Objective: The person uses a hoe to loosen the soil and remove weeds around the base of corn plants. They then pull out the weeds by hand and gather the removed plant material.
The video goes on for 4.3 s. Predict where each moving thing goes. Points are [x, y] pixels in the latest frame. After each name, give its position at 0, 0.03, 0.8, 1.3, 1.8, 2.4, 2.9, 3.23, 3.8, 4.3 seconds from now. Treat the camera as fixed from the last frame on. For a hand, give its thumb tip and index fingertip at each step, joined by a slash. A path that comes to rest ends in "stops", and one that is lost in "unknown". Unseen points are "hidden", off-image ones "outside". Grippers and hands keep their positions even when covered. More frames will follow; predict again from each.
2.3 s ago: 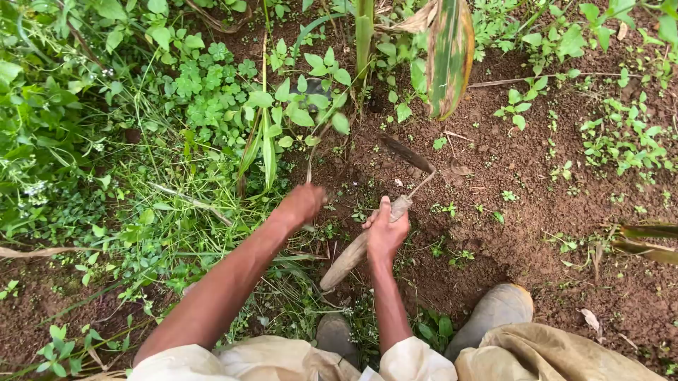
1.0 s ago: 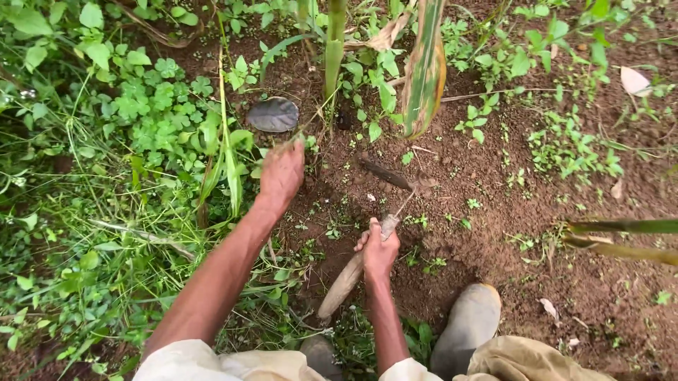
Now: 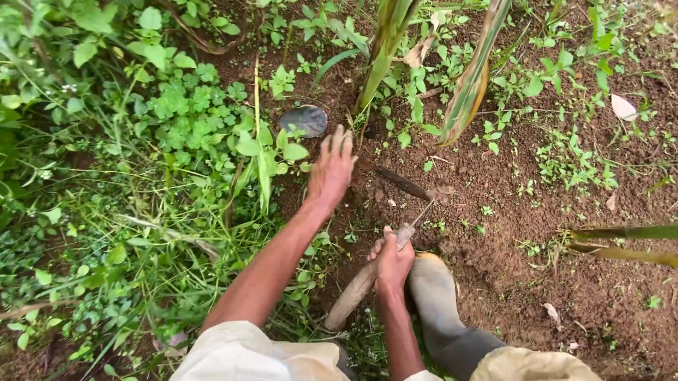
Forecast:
hand hoe with wooden handle: [398, 238] [400, 236] [403, 215] [398, 210] [399, 208] [394, 210] [359, 219] [320, 238] [317, 253] [359, 249]
broad-leaved weed plant: [272, 149] [272, 149] [272, 149] [272, 149] [272, 149] [272, 149] [216, 199] [212, 207] [211, 252] [218, 267]
left hand: [350, 155]/[345, 134] [346, 155]/[341, 136] [337, 244]/[334, 254] [362, 168]/[381, 152] [344, 152]/[342, 162] [339, 233]/[336, 233] [269, 203]/[267, 206] [274, 218]/[275, 220] [277, 252]/[277, 267] [246, 294]/[244, 299]
right hand: [389, 228]/[387, 237] [389, 227]/[387, 236] [392, 208]/[389, 213] [387, 203]/[384, 209] [388, 202]/[386, 207] [382, 202]/[379, 208] [344, 212]/[343, 217] [309, 235]/[311, 238] [308, 251]/[310, 253] [349, 242]/[348, 244]

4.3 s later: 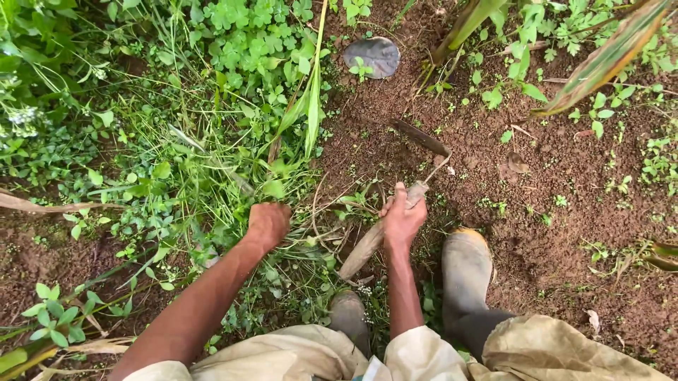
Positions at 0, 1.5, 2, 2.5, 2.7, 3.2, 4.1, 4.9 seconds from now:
hand hoe with wooden handle: [410, 198] [409, 199] [390, 207] [388, 207] [383, 209] [386, 217] [331, 194] [350, 173]
left hand: [282, 219]/[278, 223] [323, 208]/[329, 198] [330, 176]/[315, 149] [351, 153]/[349, 142] [357, 143]/[363, 128] [343, 165]/[345, 153] [284, 182]/[282, 176] [283, 184]/[287, 177]
right hand: [401, 189]/[399, 190] [400, 189]/[398, 194] [376, 206]/[385, 207] [379, 210]/[381, 209] [371, 209]/[377, 212] [374, 214]/[375, 219] [323, 193]/[327, 193] [333, 176]/[335, 174]

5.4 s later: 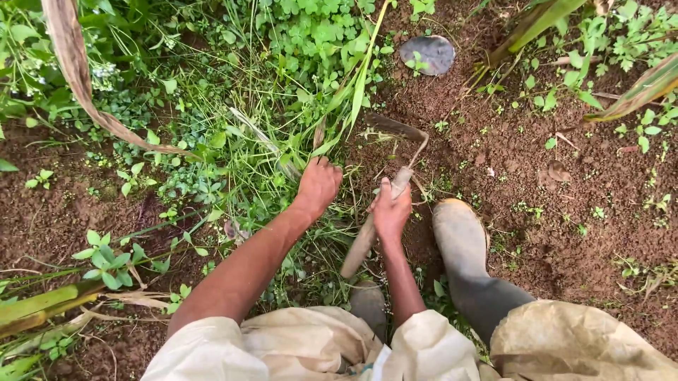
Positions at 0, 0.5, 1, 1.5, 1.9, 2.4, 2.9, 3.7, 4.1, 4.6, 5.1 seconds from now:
hand hoe with wooden handle: [396, 186] [395, 199] [382, 222] [394, 207] [413, 186] [409, 199] [379, 230] [372, 264] [403, 252] [359, 270] [350, 268]
bunch of grassy green weeds: [279, 173] [273, 177] [270, 180] [247, 192] [238, 217] [256, 250] [253, 260] [255, 254] [248, 258] [243, 249] [234, 258]
pale withered corn leaf: [265, 141] [265, 141] [265, 141] [240, 155] [215, 178] [236, 227] [191, 220] stops
left hand: [332, 178]/[333, 173] [329, 183]/[326, 183] [313, 194]/[324, 185] [300, 212]/[294, 211] [298, 231]/[290, 233] [301, 269]/[289, 267] [341, 220]/[333, 214] [313, 235]/[310, 242] [308, 240]/[306, 248] [298, 240]/[297, 249] [290, 245]/[288, 258]
right hand: [381, 183]/[383, 185] [380, 197]/[384, 195] [372, 220]/[374, 221] [385, 204]/[389, 205] [398, 187]/[402, 187] [396, 195]/[400, 188] [368, 219]/[368, 221] [367, 250]/[361, 257] [389, 236]/[384, 245] [351, 260]/[350, 263] [342, 263]/[341, 266]

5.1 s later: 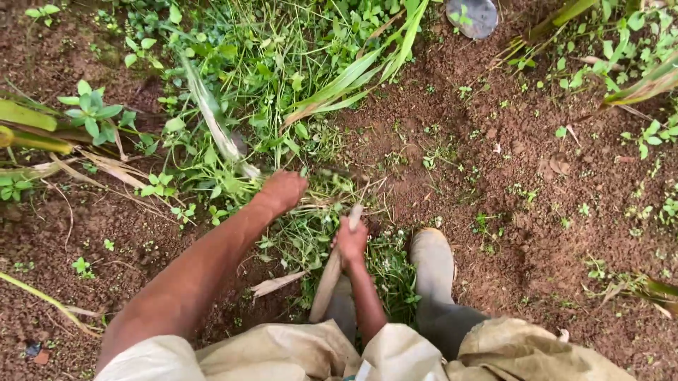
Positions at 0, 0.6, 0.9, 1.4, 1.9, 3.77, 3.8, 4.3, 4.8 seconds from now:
hand hoe with wooden handle: [351, 222] [358, 182] [352, 191] [406, 155] [395, 152] [420, 167] [430, 171] [439, 215] [439, 229]
left hand: [301, 182]/[294, 195] [316, 202]/[316, 183] [333, 172]/[337, 142] [330, 147]/[319, 132] [322, 162]/[317, 171] [353, 193]/[336, 191] [352, 190]/[337, 189] [378, 188]/[375, 182] [388, 196]/[391, 185]
right hand: [345, 215]/[342, 218] [347, 180]/[346, 186] [345, 194]/[344, 198] [391, 151]/[390, 150] [379, 149]/[379, 146] [411, 155]/[409, 158] [420, 156]/[418, 159] [435, 201]/[431, 207] [438, 216]/[431, 219]

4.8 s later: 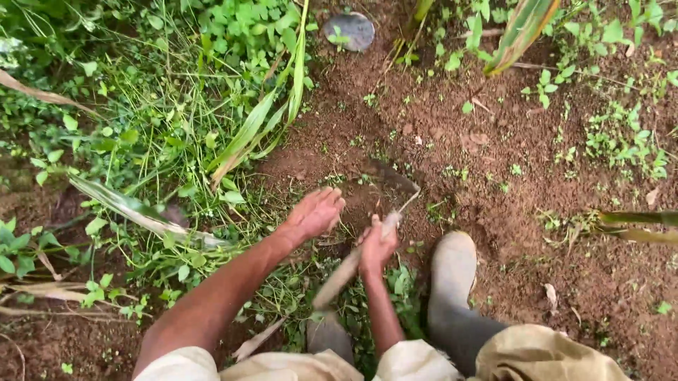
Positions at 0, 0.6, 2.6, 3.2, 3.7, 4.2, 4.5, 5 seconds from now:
hand hoe with wooden handle: [386, 226] [397, 217] [405, 190] [384, 221] [399, 225] [390, 220] [434, 219] [467, 224]
left hand: [334, 212]/[335, 201] [325, 216]/[329, 205] [363, 183]/[363, 167] [354, 180]/[351, 185] [324, 199]/[320, 198] [344, 209]/[342, 196] [353, 203]/[348, 195] [444, 172]/[455, 148]
right hand: [380, 215]/[376, 219] [388, 206]/[386, 209] [394, 186]/[396, 186] [374, 218]/[373, 221] [392, 215]/[391, 218] [382, 211]/[380, 216] [426, 201]/[424, 205] [460, 209]/[458, 216]

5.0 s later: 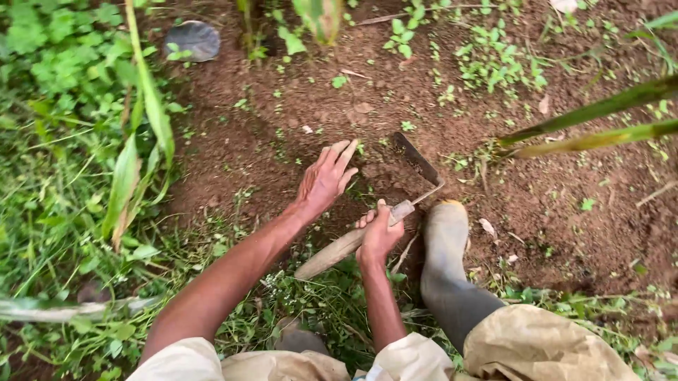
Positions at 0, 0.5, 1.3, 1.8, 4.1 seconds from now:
hand hoe with wooden handle: [394, 214] [419, 208] [448, 238] [449, 245] [372, 210]
left hand: [355, 169]/[356, 143] [344, 167]/[341, 167] [354, 190]/[348, 199] [373, 197]/[369, 208] [287, 195]/[286, 196]
right hand: [383, 201]/[384, 209] [406, 195]/[407, 202] [435, 222]/[437, 229] [435, 231]/[438, 238] [357, 207]/[359, 208]

